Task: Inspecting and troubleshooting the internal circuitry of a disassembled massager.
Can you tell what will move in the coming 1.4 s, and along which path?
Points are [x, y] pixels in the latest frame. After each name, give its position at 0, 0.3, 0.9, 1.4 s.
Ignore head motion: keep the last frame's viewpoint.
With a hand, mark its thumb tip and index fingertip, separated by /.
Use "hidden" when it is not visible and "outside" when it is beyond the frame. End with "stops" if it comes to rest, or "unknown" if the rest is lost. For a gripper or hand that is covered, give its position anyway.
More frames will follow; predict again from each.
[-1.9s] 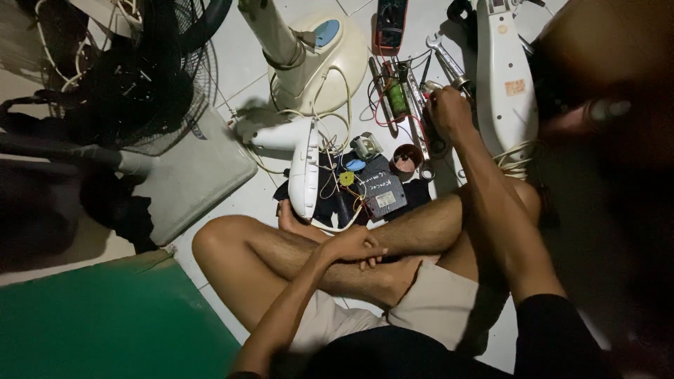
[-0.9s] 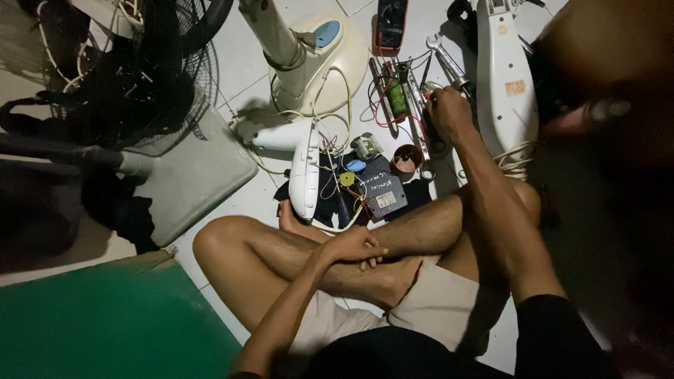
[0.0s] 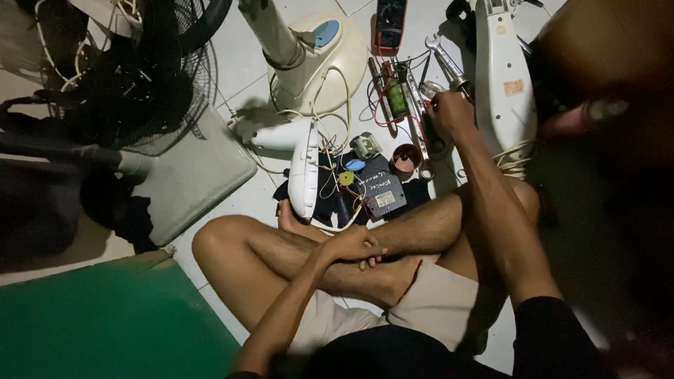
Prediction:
right hand: [428, 107]/[432, 108] [429, 107]/[433, 107] [442, 106]/[437, 106] [435, 111]/[440, 113]

